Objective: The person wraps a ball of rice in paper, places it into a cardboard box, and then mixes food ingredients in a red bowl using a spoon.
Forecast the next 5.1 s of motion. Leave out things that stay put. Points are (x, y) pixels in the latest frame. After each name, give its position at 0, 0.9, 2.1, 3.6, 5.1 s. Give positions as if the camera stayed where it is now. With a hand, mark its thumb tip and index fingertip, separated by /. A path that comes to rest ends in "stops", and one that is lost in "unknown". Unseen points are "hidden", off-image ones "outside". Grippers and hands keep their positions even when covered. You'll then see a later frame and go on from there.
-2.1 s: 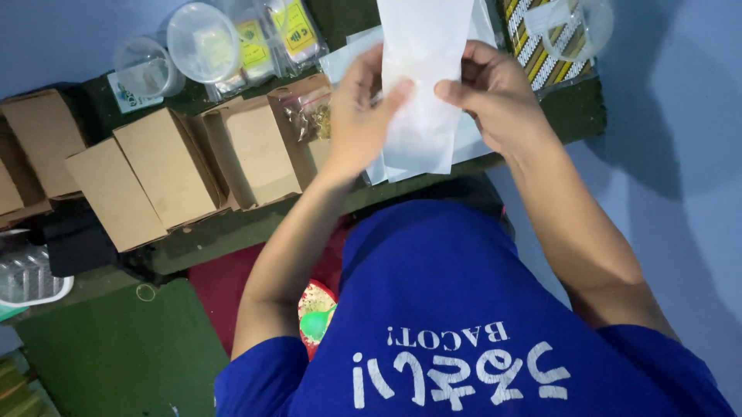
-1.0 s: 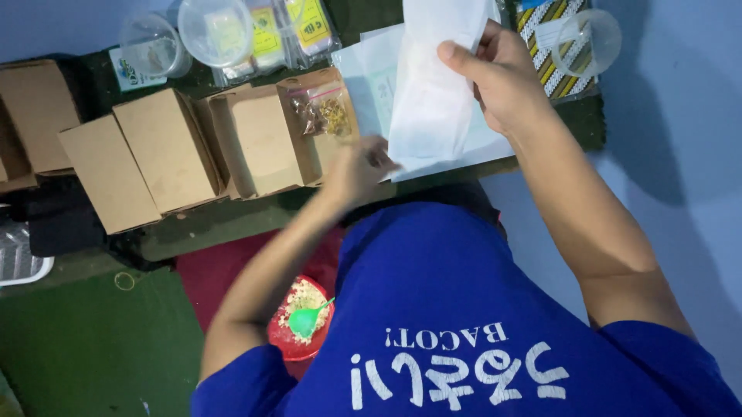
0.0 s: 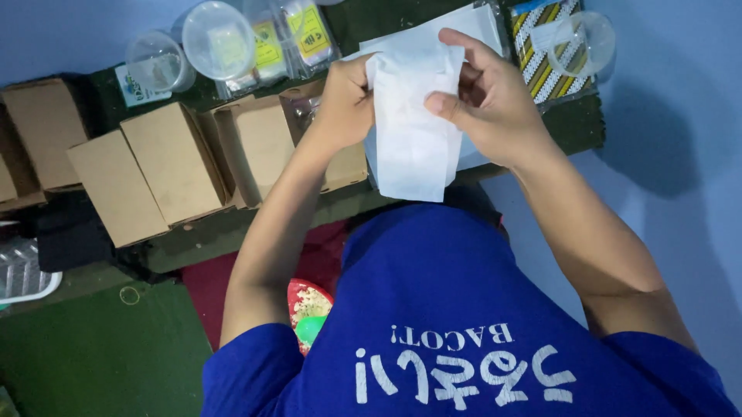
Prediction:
white paper-wrapped rice packet: (415, 118) (418, 87) (437, 51) (395, 49) (400, 101)
left hand: (399, 78)/(389, 95) (425, 88)/(406, 75) (422, 112)/(403, 120) (407, 83)/(381, 75) (353, 11)/(365, 22)
right hand: (430, 99)/(442, 34) (425, 65)/(432, 44) (456, 20)/outside (422, 90)/(425, 62) (432, 124)/(433, 90)

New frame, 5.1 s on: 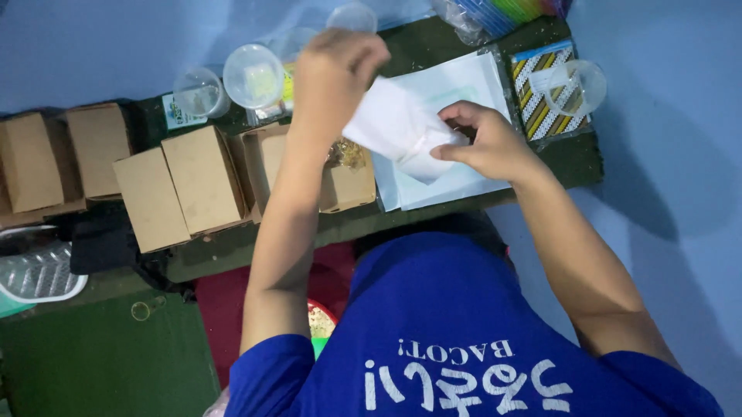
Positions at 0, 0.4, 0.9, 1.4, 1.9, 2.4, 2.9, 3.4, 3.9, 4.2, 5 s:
white paper-wrapped rice packet: (406, 131) (419, 98) (416, 106) (428, 129) (417, 130) (419, 123) (421, 118) (337, 140) (350, 178) (340, 178) (340, 178)
brown cardboard food box: (319, 169) (319, 169) (319, 169) (319, 169) (319, 169) (319, 169) (319, 169) (319, 169) (319, 169) (295, 165) (307, 161)
left hand: (368, 55)/(377, 64) (406, 96)/(403, 91) (416, 96)/(416, 88) (405, 132)/(441, 115) (425, 158)/(420, 111) (406, 101)/(407, 106) (421, 124)/(404, 89) (340, 141)/(325, 115) (345, 174)/(330, 160) (317, 175)/(307, 165) (258, 191)/(250, 184)
right hand: (435, 152)/(437, 123) (438, 133)/(444, 87) (434, 132)/(435, 90) (444, 131)/(434, 88) (442, 155)/(432, 104) (435, 114)/(436, 108) (435, 117)/(445, 106) (404, 141)/(402, 117) (368, 182)/(371, 164) (364, 180)/(364, 168) (374, 176)/(367, 161)

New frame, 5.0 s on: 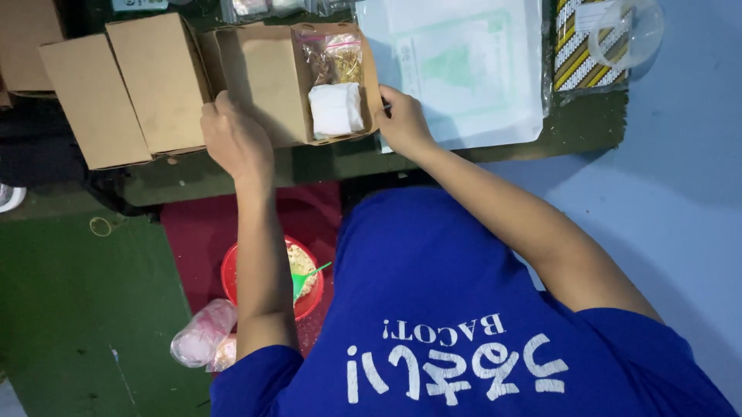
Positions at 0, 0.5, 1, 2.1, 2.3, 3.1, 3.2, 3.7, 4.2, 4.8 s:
white paper-wrapped rice packet: (336, 110) (336, 110) (336, 110) (444, 80) (443, 82) (446, 94) (446, 94) hidden hidden hidden
brown cardboard food box: (301, 83) (397, 65) (418, 60) (413, 62) (413, 62) (420, 79) (424, 79) (453, 67) (447, 58) (445, 62)
left hand: (236, 113)/(227, 103) (319, 95)/(315, 79) (394, 75)/(398, 59) (448, 129)/(447, 93) (446, 122)/(447, 93) (365, 147)/(361, 112) (378, 142)/(374, 108) (458, 120)/(477, 97) (469, 122)/(487, 96) (466, 113)/(482, 95)
right hand: (377, 113)/(370, 93) (477, 86)/(469, 67) (501, 78)/(491, 42) (456, 119)/(449, 85) (461, 121)/(449, 86) (470, 127)/(495, 90) (469, 125)/(493, 91) (469, 126)/(491, 89) (475, 126)/(486, 97) (482, 119)/(480, 118)

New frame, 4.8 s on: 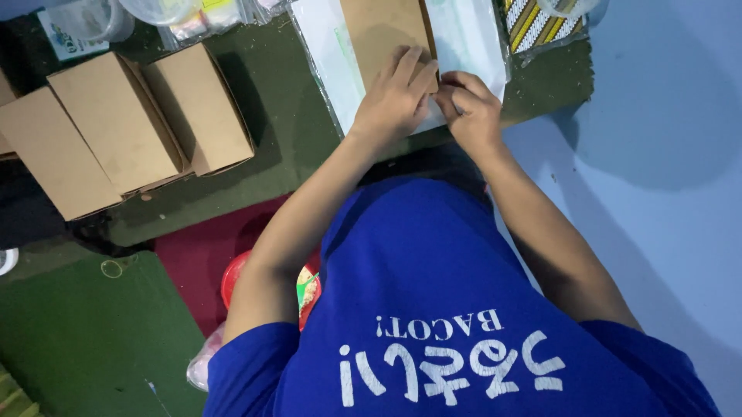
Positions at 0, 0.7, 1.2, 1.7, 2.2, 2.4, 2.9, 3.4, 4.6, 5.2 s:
brown cardboard food box: (388, 37) (391, 37) (387, 35) (342, 35) (209, 78) (181, 96) (179, 100) (174, 110) stops
brown cardboard food box: outside outside outside outside outside outside outside outside (8, 90) (37, 56)
left hand: (422, 87)/(434, 65) (420, 87)/(426, 74) (414, 88)/(386, 45) (401, 87)/(334, 45) (276, 118)/(204, 82) (246, 128)/(190, 99) (240, 130)/(210, 114) (133, 158)/(108, 157) (4, 66)/(21, 56) (91, 69)/(73, 51)
right hand: (439, 89)/(437, 89) (440, 90)/(437, 84) (421, 67)/(427, 24) (401, 64)/(386, 46) (289, 108)/(272, 95) (300, 127)/(282, 101) (325, 103)/(314, 59) (175, 100)/(129, 40) (121, 81)/(76, 24) (166, 60)/(156, 13)

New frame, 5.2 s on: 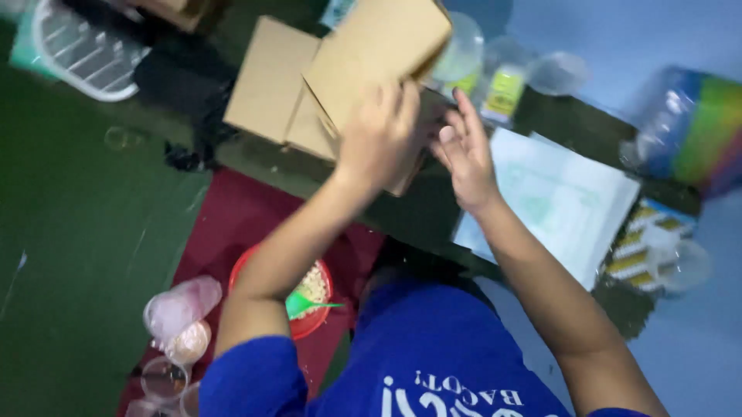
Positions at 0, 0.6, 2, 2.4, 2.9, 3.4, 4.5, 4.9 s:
brown cardboard food box: (377, 60) (531, 214) (517, 193) (520, 194) (515, 195) (513, 199) (501, 202) (504, 200)
left hand: (402, 96)/(407, 82) (497, 264)/(529, 210) (518, 246)/(513, 239) (526, 241)/(527, 237) (523, 240)/(532, 238) (522, 251)/(531, 254) (518, 259)/(520, 261) (482, 228)/(491, 215)
right hand: (447, 129)/(456, 94) (557, 236)/(557, 214) (586, 249)/(597, 223) (548, 254)/(553, 256) (542, 261)/(549, 255) (535, 258)/(565, 251) (541, 261)/(576, 239) (536, 265)/(549, 236)

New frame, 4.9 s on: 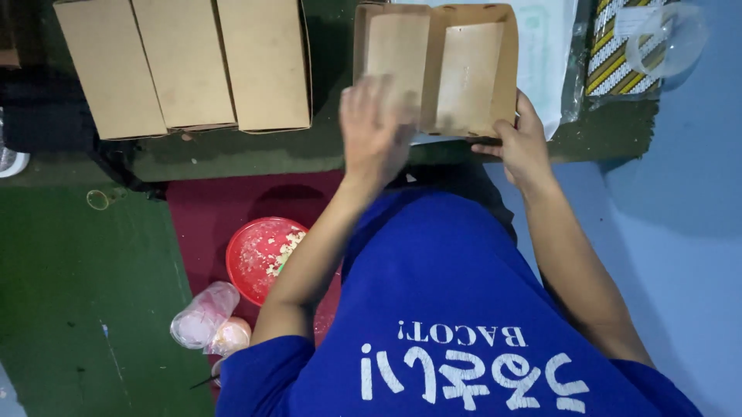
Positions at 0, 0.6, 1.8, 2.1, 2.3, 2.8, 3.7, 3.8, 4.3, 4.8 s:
brown cardboard food box: (435, 70) (329, 61) (344, 68) stops
clear plastic cup: (667, 41) (667, 41) (667, 41) (662, 42) (619, 39) (403, 77) (355, 294) (361, 311) (351, 322) (226, 378)
left hand: (412, 114)/(410, 95) (271, 132)/(265, 94) (331, 118)/(327, 104) (343, 120)/(338, 107) (373, 132)/(379, 124) (411, 152)/(350, 85) (397, 264)/(342, 291) (400, 276)/(352, 305) (383, 287)/(339, 311) (274, 343)/(233, 354)
right hand: (495, 124)/(500, 84) (404, 105)/(407, 81) (617, 92)/(654, 66) (624, 85)/(651, 65) (609, 76)/(608, 71) (436, 111)/(436, 101) (383, 248)/(373, 248) (385, 266)/(376, 268) (381, 282)/(368, 285) (271, 337)/(252, 339)

